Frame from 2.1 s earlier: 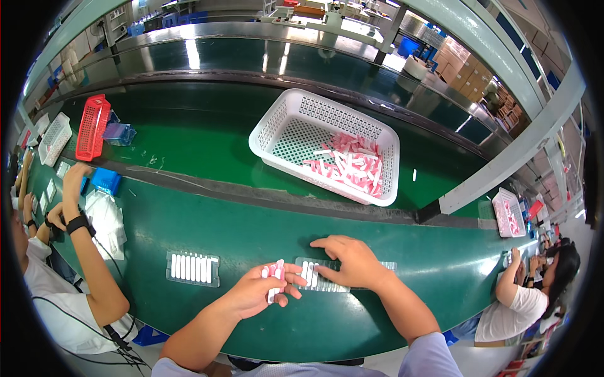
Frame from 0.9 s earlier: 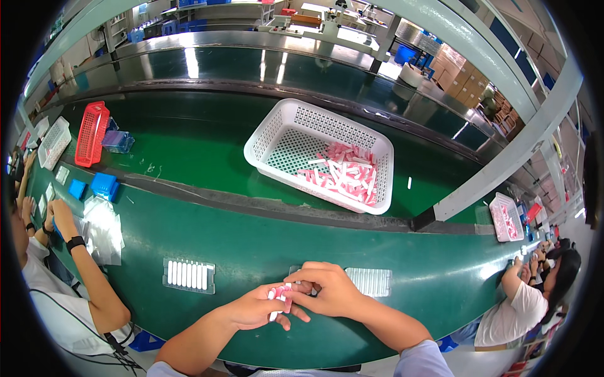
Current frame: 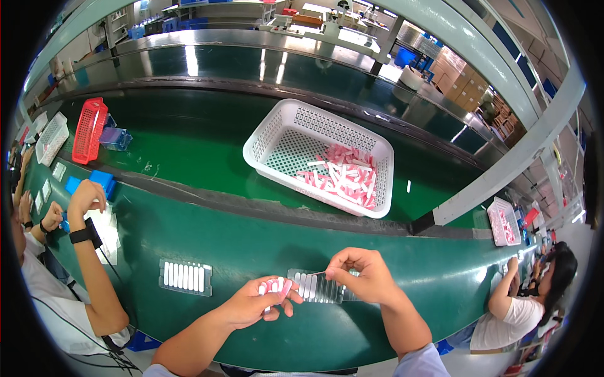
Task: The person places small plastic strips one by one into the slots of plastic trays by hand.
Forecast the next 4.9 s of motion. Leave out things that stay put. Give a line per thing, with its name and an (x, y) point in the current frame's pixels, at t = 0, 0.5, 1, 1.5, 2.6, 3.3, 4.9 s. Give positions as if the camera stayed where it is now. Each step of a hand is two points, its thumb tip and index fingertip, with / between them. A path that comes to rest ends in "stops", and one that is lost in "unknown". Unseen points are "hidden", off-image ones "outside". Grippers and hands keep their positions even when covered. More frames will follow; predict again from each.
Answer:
bunch of pink and white strips: (272, 288) (279, 290) (276, 289) (274, 287) (281, 302) (278, 307) (285, 301)
pink and white plastic strip: (318, 273) (318, 281) (319, 289) (323, 285) stops
pink and white plastic strip: hidden hidden hidden (321, 268) hidden hidden (331, 286)
left hand: (286, 295)/(297, 288) (292, 298)/(297, 292) (292, 296)/(298, 290) (289, 293)/(294, 288) (298, 309)/(307, 290) (296, 316)/(301, 287) (292, 312)/(299, 286)
right hand: (330, 270)/(331, 271) (325, 277)/(323, 269) (325, 282)/(320, 262) (331, 270)/(332, 268) (304, 307)/(301, 302) (301, 311)/(300, 312) (288, 320)/(287, 318)

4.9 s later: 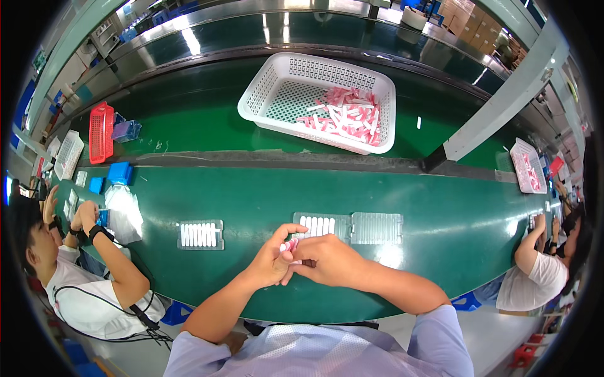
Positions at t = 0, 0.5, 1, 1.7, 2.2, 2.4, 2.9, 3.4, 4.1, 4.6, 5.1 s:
pink and white plastic strip: hidden hidden hidden hidden (299, 244) (316, 232) (336, 211) (344, 210) (340, 222) (337, 232) (337, 232)
pink and white plastic strip: hidden hidden hidden hidden hidden hidden hidden hidden (308, 254) (344, 228) (344, 230)
left hand: (292, 256)/(307, 232) (301, 247)/(306, 254) (304, 264)/(309, 268) (299, 249)/(305, 253) (297, 250)/(302, 246) (300, 250)/(308, 248) (297, 247)/(310, 240) (294, 243)/(306, 237) (301, 253)/(315, 248) (298, 250)/(312, 244) (303, 258)/(316, 254)
right hand: (294, 267)/(294, 265) (309, 264)/(302, 261) (332, 260)/(316, 259) (312, 248)/(303, 244) (309, 248)/(303, 242) (317, 234)/(317, 233) (333, 215)/(330, 211) (350, 219)/(350, 215) (315, 257)/(312, 244) (349, 248)/(350, 242) (320, 263)/(320, 247)

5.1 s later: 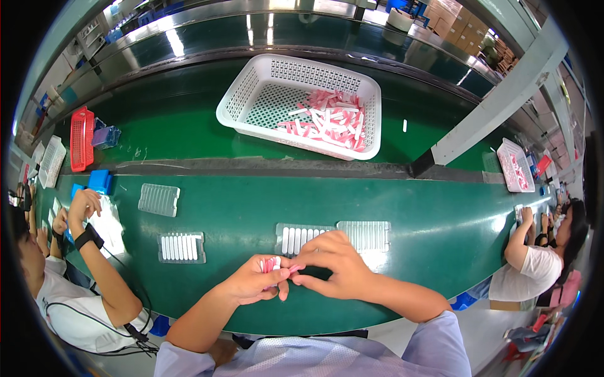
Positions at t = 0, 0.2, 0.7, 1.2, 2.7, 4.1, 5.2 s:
bunch of pink and white strips: (271, 266) (270, 270) (276, 278) (286, 275) (280, 277) (285, 281) (304, 290)
pink and white plastic strip: (294, 269) (317, 245) (344, 239) hidden (346, 238) stops
pink and white plastic strip: hidden hidden hidden (316, 281) (352, 237) stops
left hand: (287, 269)/(300, 265) (289, 276)/(302, 272) (299, 284)/(311, 283) (309, 277)/(321, 275) (301, 277)/(312, 273) (306, 278)/(319, 276) (329, 290)/(340, 288)
right hand: (305, 275)/(304, 259) (320, 248)/(319, 242) (357, 240)/(357, 237) (327, 277)/(322, 275) (354, 259)/(356, 243) (354, 257)/(360, 247) (349, 282)/(345, 274)

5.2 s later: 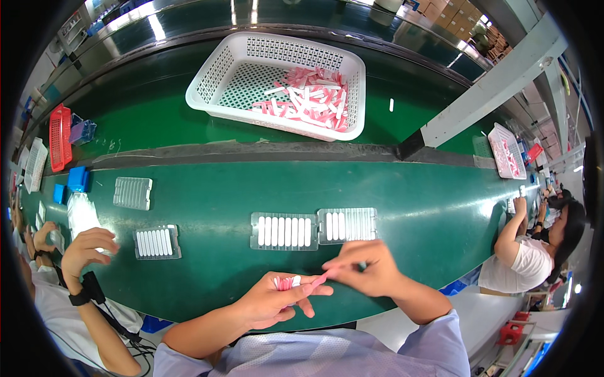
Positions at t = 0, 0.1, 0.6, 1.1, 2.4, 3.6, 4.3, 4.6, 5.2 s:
bunch of pink and white strips: (286, 284) (283, 283) (269, 276) (284, 287) (277, 281) (272, 285) (264, 283) (265, 282) (270, 281)
pink and white plastic strip: (320, 280) (351, 230) (348, 225) stops
pink and white plastic strip: hidden hidden hidden (326, 270) (352, 225) stops
pink and white plastic strip: hidden hidden hidden hidden (370, 214) (358, 225) stops
pink and white plastic strip: hidden hidden hidden hidden hidden (378, 210) (364, 235) (378, 217) (367, 221)
left hand: (312, 284)/(325, 281) (310, 284)/(322, 280) (291, 272)/(305, 271) (308, 287)/(321, 285) (299, 279)/(312, 275) (293, 283)/(304, 281) (284, 282)/(297, 279) stops
right hand: (333, 275)/(328, 267) (360, 236)/(359, 232) (341, 259)/(351, 234) (340, 260)/(340, 258) (378, 222)/(381, 218) (393, 208)/(389, 209) (367, 249)/(370, 245) (393, 206)/(393, 211) (367, 225)/(362, 204)

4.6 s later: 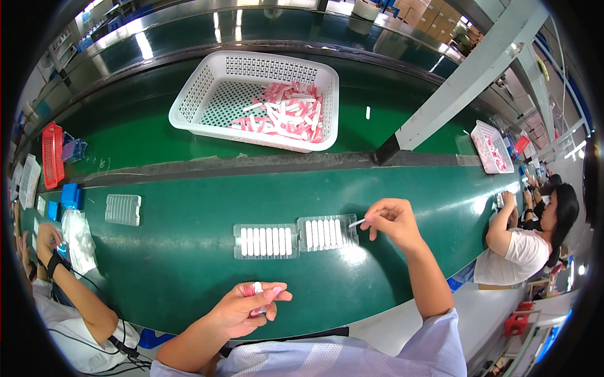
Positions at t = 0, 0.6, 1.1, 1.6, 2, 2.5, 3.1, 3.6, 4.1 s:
bunch of pink and white strips: (251, 291) (255, 290) (275, 295) (276, 294) (272, 286) (254, 297) (270, 354) (284, 351) (283, 355)
clear slotted plastic tray: (266, 241) (266, 241) (266, 241) (266, 241) (266, 241) (248, 241) (171, 238) (177, 237) (161, 242)
clear slotted plastic tray: (327, 233) (327, 233) (327, 233) (327, 233) (327, 233) (311, 240) (228, 231) (231, 230) (213, 244)
pink and white plastic strip: (358, 222) (347, 227) (344, 228) (344, 228) (344, 228) hidden hidden hidden hidden
pink and white plastic strip: hidden (279, 291) (304, 296) (348, 230) (348, 230) hidden hidden hidden hidden
left hand: (270, 290)/(283, 287) (272, 289)/(285, 287) (299, 298)/(309, 298) (297, 300)/(304, 302) (286, 295)/(289, 296) (271, 304)/(269, 304) (281, 355)/(285, 334) (293, 363)/(285, 350) (293, 365)/(289, 352)
right hand: (372, 210)/(373, 215) (348, 231)/(342, 211) (314, 295)/(309, 288) (340, 258)/(345, 243) (352, 247)/(360, 211) (333, 260)/(334, 219) (252, 249)/(241, 211) (256, 247)/(246, 211) (238, 259)/(221, 228)

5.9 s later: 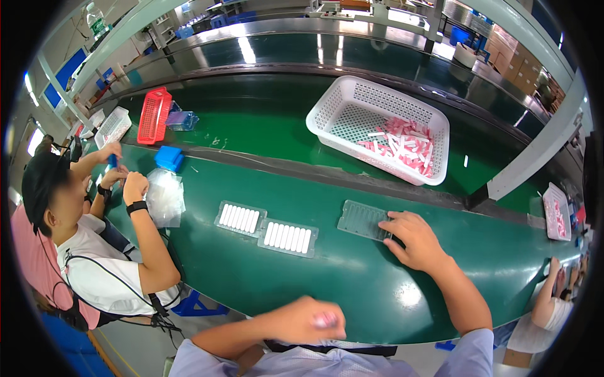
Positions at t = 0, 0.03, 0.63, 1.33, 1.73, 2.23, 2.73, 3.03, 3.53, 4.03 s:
bunch of pink and white strips: (325, 320) (317, 305) (332, 258) (332, 266) (332, 262) (331, 260) (338, 279) (339, 282) (333, 271) (337, 274)
clear slotted plastic tray: (365, 221) (367, 223) (391, 255) (390, 249) stops
pink and white plastic strip: hidden hidden hidden (358, 258) (375, 254) (373, 250) (375, 245) stops
left hand: (339, 329)/(339, 326) (338, 314)/(338, 313) (343, 266)/(357, 255) (348, 273)/(356, 275) (342, 260)/(354, 262) (345, 267)/(355, 265) (354, 290)/(360, 291) (358, 293)/(366, 268) (347, 273)/(351, 287) (351, 273)/(362, 283)
right hand: (386, 243)/(382, 225) (389, 248)/(386, 231) (391, 277)/(388, 255) (364, 258)/(366, 254) (377, 257)/(378, 254) (366, 260)/(370, 233) (361, 289)/(354, 280) (354, 288)/(348, 278) (371, 275)/(364, 269) (367, 277)/(354, 274)

